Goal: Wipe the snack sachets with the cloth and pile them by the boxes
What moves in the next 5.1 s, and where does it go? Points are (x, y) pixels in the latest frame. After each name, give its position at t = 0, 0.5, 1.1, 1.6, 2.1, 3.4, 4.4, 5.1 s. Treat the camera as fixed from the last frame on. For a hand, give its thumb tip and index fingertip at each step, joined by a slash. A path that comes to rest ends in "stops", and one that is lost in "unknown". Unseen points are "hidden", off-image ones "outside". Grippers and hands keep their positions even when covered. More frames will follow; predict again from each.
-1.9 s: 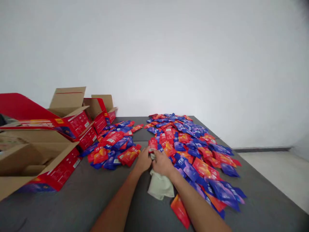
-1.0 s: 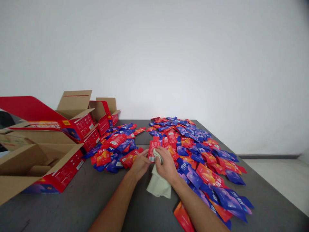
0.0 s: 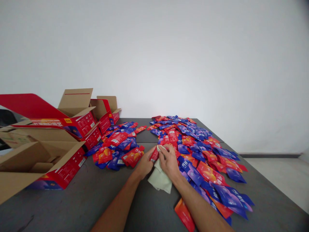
pale green cloth: (160, 178) (158, 185) (157, 182) (157, 185) (161, 174) (161, 181) (158, 183) (158, 183)
red snack sachet: (154, 154) (152, 149) (150, 149) (156, 148) (156, 154) (137, 153) (132, 154) (132, 154)
red snack sachet: hidden hidden hidden hidden hidden (168, 146) (151, 152) (154, 151)
left hand: (156, 163)/(161, 147) (155, 161)/(155, 142) (151, 151)/(149, 143) (151, 148)/(153, 143) (157, 158)/(158, 146) (146, 155)/(148, 150) (154, 151)/(156, 149) (154, 154)/(156, 151)
right hand: (161, 152)/(157, 147) (155, 158)/(151, 153) (158, 155)/(156, 149) (154, 159)/(150, 154) (164, 150)/(162, 144) (163, 157)/(164, 148) (156, 159)/(155, 152) (156, 158)/(155, 151)

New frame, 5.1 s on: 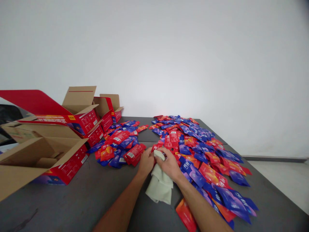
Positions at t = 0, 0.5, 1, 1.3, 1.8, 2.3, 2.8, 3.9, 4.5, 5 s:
red snack sachet: (155, 150) (154, 153) (154, 153) (154, 154) (156, 150) (152, 149) (156, 149) (147, 145) (137, 148) (136, 150)
left hand: (156, 153)/(158, 150) (155, 152)/(157, 149) (155, 152)/(157, 147) (156, 156)/(157, 144) (155, 156)/(156, 143) (151, 150)/(150, 144) (153, 147)/(154, 142) (149, 152)/(153, 143) (137, 153)/(137, 147) (150, 156)/(151, 153)
right hand: (158, 158)/(157, 151) (157, 157)/(156, 151) (159, 155)/(158, 148) (158, 157)/(154, 152) (157, 159)/(152, 153) (158, 156)/(156, 149) (155, 159)/(150, 155) (160, 160)/(156, 154) (162, 160)/(165, 156) (164, 160)/(166, 156)

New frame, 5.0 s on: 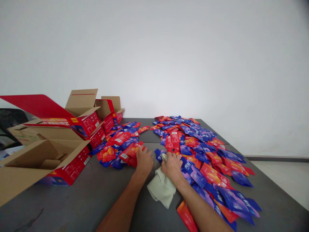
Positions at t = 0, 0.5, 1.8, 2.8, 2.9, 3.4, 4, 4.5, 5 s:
pale green cloth: (162, 187) (160, 176) (160, 179) (162, 178) (161, 183) (161, 188) (160, 181) (158, 184) (160, 191)
blue snack sachet: (159, 155) (159, 147) (157, 153) (158, 155) (156, 155) (154, 149) (154, 152) (156, 150) (156, 146)
left hand: (151, 157)/(152, 153) (161, 156)/(162, 154) (160, 160)/(160, 146) (157, 161)/(163, 150) (156, 160)/(161, 148) (156, 155)/(155, 144) (154, 152)/(153, 146) (154, 150)/(155, 148) (152, 149)/(153, 142)
right hand: (165, 161)/(167, 156) (167, 151)/(167, 147) (163, 153)/(159, 148) (165, 152)/(163, 146) (161, 155)/(158, 150) (159, 159)/(155, 153) (163, 153)/(161, 148) (159, 157)/(157, 150) (156, 160)/(152, 155)

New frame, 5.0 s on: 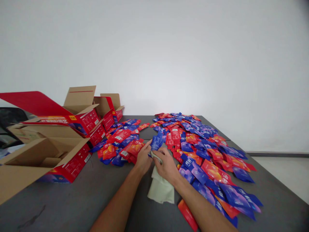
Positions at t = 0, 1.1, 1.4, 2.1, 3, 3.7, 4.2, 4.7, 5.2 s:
pale green cloth: (160, 188) (162, 179) (160, 180) (161, 183) (161, 187) (159, 171) stops
blue snack sachet: (156, 143) (161, 146) (156, 151) (155, 147) (134, 143) hidden hidden hidden hidden
small heap of red and blue sachets: (121, 142) (121, 142) (121, 142) (121, 142) (121, 142) (117, 143) (118, 137) (120, 132) (121, 130)
left hand: (152, 146)/(153, 139) (159, 156)/(159, 143) (158, 158)/(162, 148) (154, 150)/(157, 144) (139, 150)/(139, 145) (124, 167)/(117, 147) (122, 156)/(120, 142) (124, 146)/(124, 136) (124, 141)/(123, 133)
right hand: (157, 157)/(152, 152) (163, 151)/(160, 145) (162, 152)/(158, 146) (162, 154)/(158, 148) (160, 156)/(160, 149) (124, 167)/(130, 144) (123, 157)/(127, 139) (127, 146)/(129, 133) (127, 143)/(131, 130)

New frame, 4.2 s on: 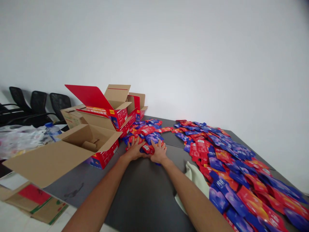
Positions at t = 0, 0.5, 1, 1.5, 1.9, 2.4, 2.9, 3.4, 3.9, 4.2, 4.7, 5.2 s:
pale green cloth: (196, 182) (196, 182) (196, 182) (196, 182) (196, 182) (196, 182) (196, 182) (202, 201) (207, 186) (212, 185) (212, 186) (210, 194)
small heap of red and blue sachets: (145, 137) (146, 132) (146, 130) (146, 133) (146, 135) (146, 133) (147, 135) stops
red snack sachet: hidden hidden hidden hidden hidden hidden hidden (198, 151) (198, 151) (197, 151) (193, 152) (187, 156)
left hand: (147, 157)/(145, 142) (148, 146)/(148, 136) (149, 142)/(148, 133) (163, 156)/(159, 139) (158, 154)/(155, 141) (147, 149)/(146, 140) (171, 158)/(169, 156) (194, 175)/(191, 174) (195, 160)/(198, 160) (199, 154)/(196, 154) (195, 156)/(193, 156) (191, 166)/(188, 152)
right hand: (148, 157)/(152, 141) (151, 147)/(154, 134) (151, 144)/(156, 132) (158, 146)/(159, 135) (160, 144)/(159, 138) (152, 146)/(152, 140) (181, 161)/(184, 153) (194, 168)/(195, 163) (203, 160)/(202, 153) (209, 162)/(206, 156) (207, 162)/(205, 155) (193, 159)/(187, 152)

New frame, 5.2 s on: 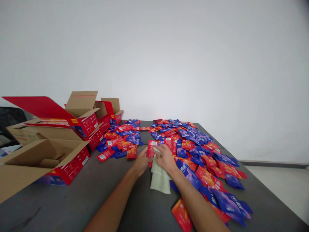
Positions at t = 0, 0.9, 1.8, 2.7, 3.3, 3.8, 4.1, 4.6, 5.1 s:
pale green cloth: (160, 177) (156, 184) (157, 184) (157, 187) (156, 183) (156, 186) (158, 187) (158, 183) (159, 180)
red snack sachet: (152, 151) (152, 151) (154, 154) (152, 153) (151, 152) (150, 152) (148, 150) (153, 156) (154, 158)
left hand: (155, 159)/(155, 148) (155, 160)/(154, 146) (154, 164)/(158, 148) (152, 161)/(153, 146) (152, 155)/(151, 147) (151, 157)/(152, 147) (149, 161)/(148, 143) (154, 167)/(157, 147) (155, 167)/(160, 152)
right hand: (158, 153)/(154, 147) (154, 157)/(151, 154) (157, 155)/(154, 152) (154, 158)/(152, 154) (155, 155)/(154, 152) (153, 158)/(150, 154) (154, 158)/(150, 155) (159, 154)/(155, 151) (161, 152)/(158, 149)

